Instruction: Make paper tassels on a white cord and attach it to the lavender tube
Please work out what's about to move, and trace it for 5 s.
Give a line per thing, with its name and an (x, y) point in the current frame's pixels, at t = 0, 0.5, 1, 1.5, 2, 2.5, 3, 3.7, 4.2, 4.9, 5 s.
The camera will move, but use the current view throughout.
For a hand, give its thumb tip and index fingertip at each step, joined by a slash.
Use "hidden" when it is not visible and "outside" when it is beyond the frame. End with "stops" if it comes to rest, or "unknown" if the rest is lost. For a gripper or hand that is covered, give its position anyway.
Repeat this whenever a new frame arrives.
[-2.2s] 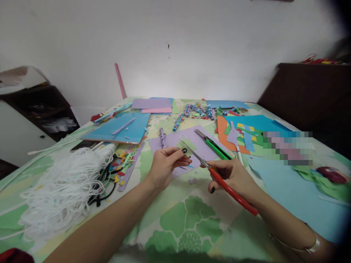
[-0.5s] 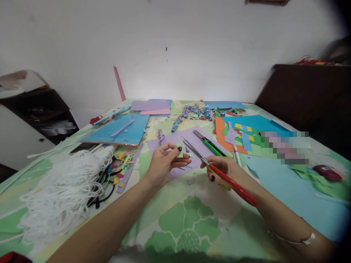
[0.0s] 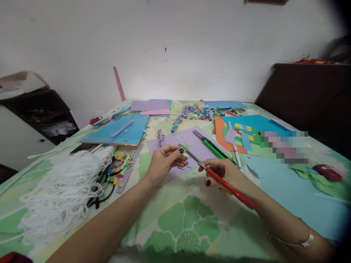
scissors with red and yellow handles: (214, 175) (212, 176) (212, 175) (222, 157) (221, 159) (221, 159) (213, 161) (211, 169) (213, 170) (212, 169) (212, 167)
small light green paper piece: (183, 148) (184, 149) (184, 148) (159, 147) (170, 147) (183, 146) (201, 145) (195, 151) (191, 151) stops
left hand: (186, 150)/(181, 151) (187, 151)/(182, 151) (186, 151)/(181, 151) (163, 148)/(164, 150) (174, 139)/(176, 138) (180, 136)/(181, 136) (205, 146)/(196, 144) (198, 150)/(194, 150) (193, 152)/(192, 152) (191, 150)/(190, 151) (192, 149)/(189, 148)
right hand: (199, 184)/(201, 176) (198, 184)/(201, 179) (198, 184)/(202, 180) (209, 159)/(210, 155) (209, 157)/(208, 153) (209, 158)/(209, 152) (205, 165)/(207, 153) (200, 174)/(205, 159) (201, 174)/(207, 161) stops

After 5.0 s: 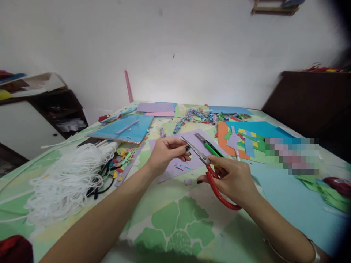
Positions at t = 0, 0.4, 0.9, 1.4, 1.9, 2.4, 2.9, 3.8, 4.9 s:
left hand: (190, 148)/(188, 147) (190, 143)/(188, 143) (193, 152)/(189, 147) (194, 153)/(191, 149) (194, 153)/(191, 150) (191, 148)/(187, 147) (189, 146)/(186, 144) (191, 150)/(188, 145) (192, 152)/(185, 140)

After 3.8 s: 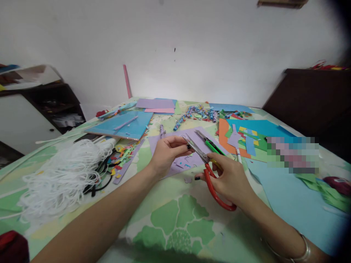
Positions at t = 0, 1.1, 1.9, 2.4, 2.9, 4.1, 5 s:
left hand: (192, 148)/(189, 143) (193, 150)/(186, 137) (189, 144)/(177, 136) (188, 143)/(176, 135) (186, 143)/(177, 137) (190, 144)/(186, 143) (188, 143)/(186, 147)
right hand: (201, 170)/(205, 161) (200, 170)/(206, 161) (200, 170)/(206, 161) (200, 170)/(206, 161) (197, 176)/(204, 169) (199, 178)/(200, 171) (196, 180)/(202, 174)

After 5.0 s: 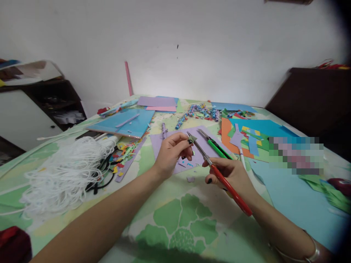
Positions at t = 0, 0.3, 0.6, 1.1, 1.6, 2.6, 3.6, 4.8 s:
scissors with red and yellow handles: (216, 171) (216, 171) (216, 171) (217, 171) (216, 171) hidden (217, 157) (217, 157)
small light green paper piece: (192, 140) (192, 139) (190, 139) (187, 138) (185, 137) (184, 136) (209, 162) (209, 164)
left hand: (192, 142)/(190, 146) (190, 143)/(190, 145) (188, 143)/(188, 143) (185, 140)/(185, 139) (184, 138)/(184, 138) (182, 138)/(183, 138) (213, 164)/(210, 166) (214, 166)/(212, 169)

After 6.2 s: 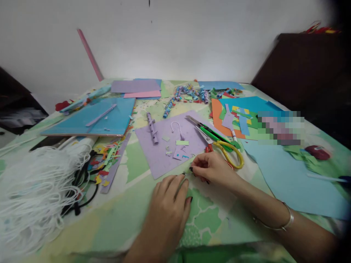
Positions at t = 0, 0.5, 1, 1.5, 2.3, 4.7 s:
small light green paper piece: (188, 172) (187, 173) (185, 172) (184, 172) (186, 174) (214, 214)
left hand: (187, 197)/(191, 183) (187, 193)/(189, 178) (187, 194)/(188, 178) (179, 190)/(184, 174) (180, 177)/(185, 173) (207, 216)/(217, 221)

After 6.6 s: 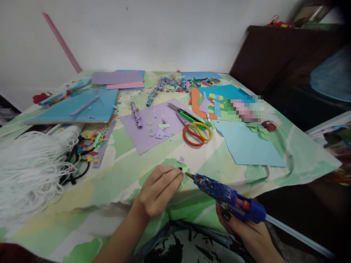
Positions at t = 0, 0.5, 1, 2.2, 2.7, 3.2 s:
left hand: (178, 181)/(183, 177) (179, 179)/(183, 176) (178, 182)/(184, 177) (178, 179)/(184, 177) (177, 170)/(183, 173) (175, 165)/(177, 165)

